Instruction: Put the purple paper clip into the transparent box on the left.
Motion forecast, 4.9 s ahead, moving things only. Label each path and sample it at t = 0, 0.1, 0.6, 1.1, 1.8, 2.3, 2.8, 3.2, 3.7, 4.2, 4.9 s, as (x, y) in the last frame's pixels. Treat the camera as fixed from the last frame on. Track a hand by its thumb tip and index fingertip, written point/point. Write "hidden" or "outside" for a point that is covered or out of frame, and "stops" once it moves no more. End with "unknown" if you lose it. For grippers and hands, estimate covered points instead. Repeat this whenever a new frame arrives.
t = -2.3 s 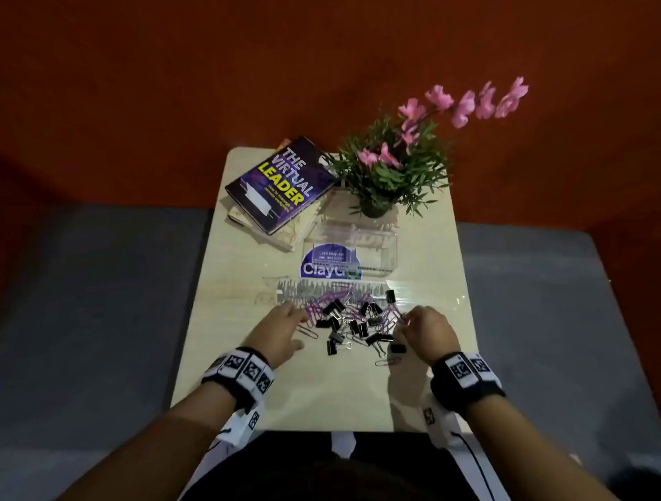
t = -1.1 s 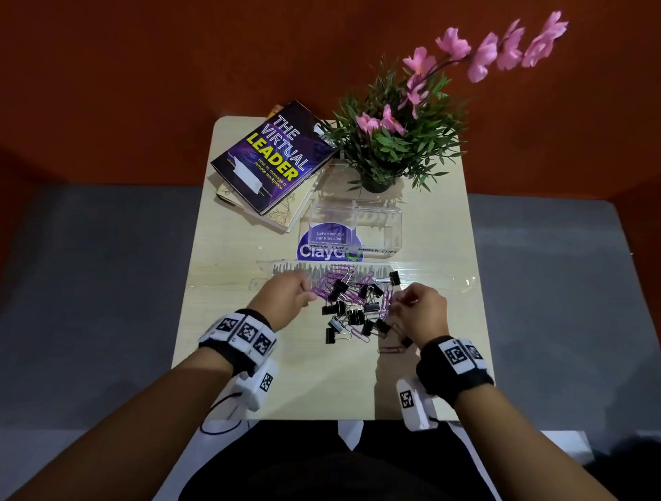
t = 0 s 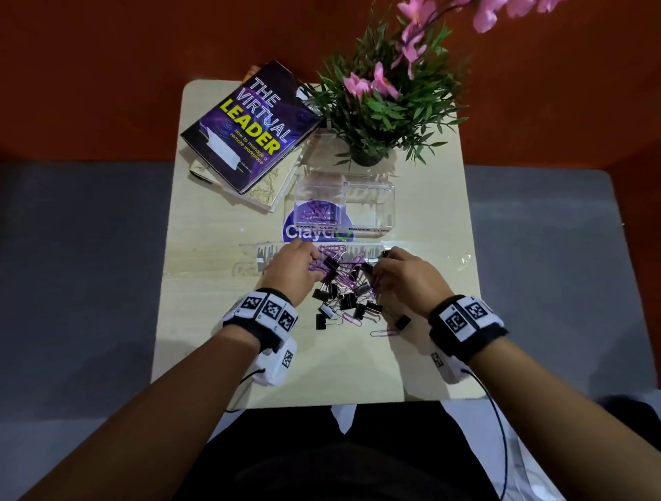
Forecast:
left hand: (323, 274)/(318, 259) (321, 273)/(319, 264) (310, 272)/(308, 267) (323, 200)/(318, 195) (334, 258)/(332, 240) (330, 257)/(325, 262) (289, 265)/(302, 251) (313, 282)/(306, 275) (306, 264)/(307, 270) (307, 203)/(312, 189) (313, 286)/(321, 278)
right hand: (388, 286)/(375, 277) (391, 285)/(376, 280) (397, 284)/(392, 279) (346, 196)/(345, 192) (354, 268)/(356, 261) (363, 265)/(366, 268) (393, 263)/(387, 254) (396, 314)/(395, 309) (389, 325)/(391, 328) (326, 199)/(323, 182) (377, 305)/(374, 300)

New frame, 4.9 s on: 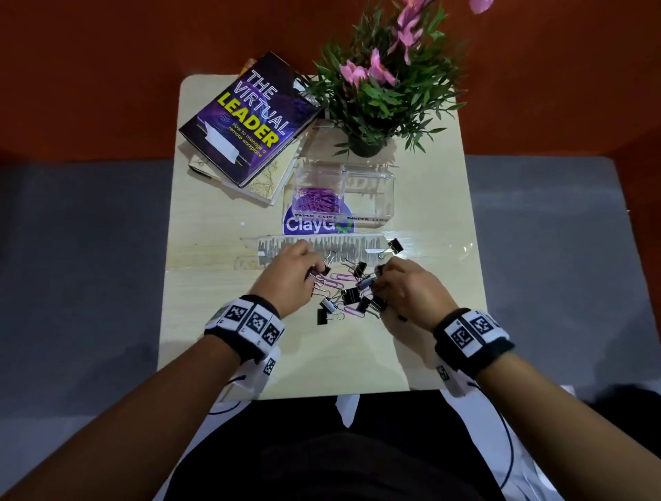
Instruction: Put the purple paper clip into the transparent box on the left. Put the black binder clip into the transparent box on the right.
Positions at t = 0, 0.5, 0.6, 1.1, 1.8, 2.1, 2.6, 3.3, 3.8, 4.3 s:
left hand: (315, 277)/(322, 270) (336, 283)/(337, 278) (339, 278)/(336, 277) (299, 249)/(306, 250) (310, 274)/(305, 277) (300, 267)/(306, 270) (320, 224)/(320, 199) (328, 295)/(328, 269) (315, 281)/(315, 274) (308, 272)/(313, 271)
right hand: (379, 295)/(375, 290) (374, 291)/(380, 288) (378, 290)/(382, 288) (368, 276)/(361, 278) (354, 269)/(358, 269) (382, 300)/(375, 292) (352, 319)/(354, 316) (370, 247)/(362, 232) (362, 304)/(363, 271) (379, 287)/(372, 287)

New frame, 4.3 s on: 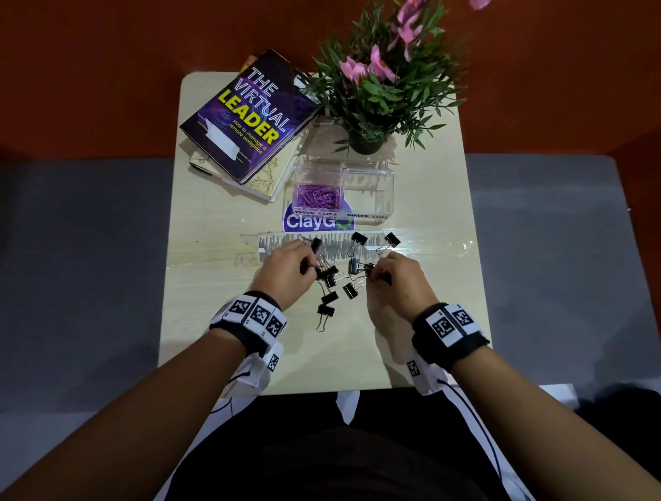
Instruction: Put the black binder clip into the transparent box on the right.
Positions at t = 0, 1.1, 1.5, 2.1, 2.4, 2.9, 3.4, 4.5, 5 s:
black binder clip: (325, 311) (325, 311) (325, 311) (325, 311) (325, 311) (325, 311) (320, 283) (348, 174) hidden
black binder clip: hidden (403, 308) (403, 308) (403, 308) (403, 308) (405, 303) (400, 282) hidden hidden
bunch of black binder clips: hidden (370, 267) (376, 262) (398, 232) (389, 172) hidden hidden hidden hidden
bunch of black binder clips: hidden (335, 268) (342, 261) (372, 196) (368, 200) hidden hidden hidden hidden
left hand: (308, 269)/(313, 268) (347, 287)/(344, 258) (342, 270)/(337, 271) (366, 209)/(365, 207) (363, 195)/(361, 187) (336, 327)/(340, 273) (325, 286)/(328, 265) (357, 183)/(357, 168) (323, 314)/(332, 299)
right hand: (379, 284)/(372, 284) (362, 285)/(353, 252) (370, 277)/(364, 265) (396, 243)/(394, 232) (390, 181)/(388, 168) (395, 311)/(397, 286) (390, 286)/(387, 268) (365, 224)/(367, 208) (349, 282)/(349, 268)

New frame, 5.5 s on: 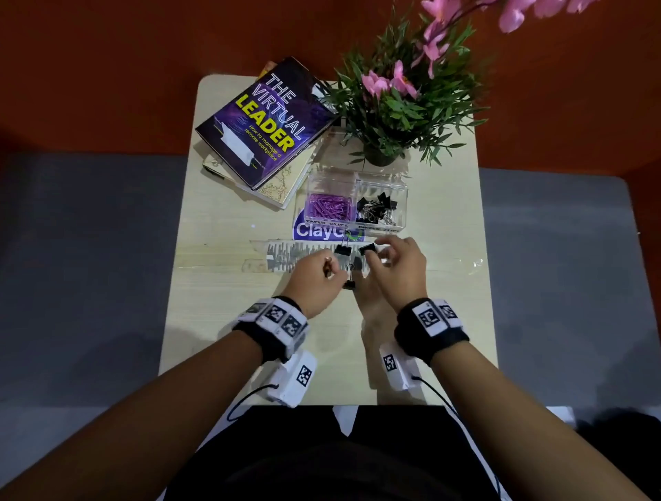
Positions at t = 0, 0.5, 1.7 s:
black binder clip: (368, 249) (380, 268) hidden
left hand: (341, 269)/(335, 277) (349, 277)/(348, 264) (353, 254)/(338, 249)
right hand: (373, 251)/(373, 246) (374, 270)/(374, 265) (441, 382)/(458, 331)

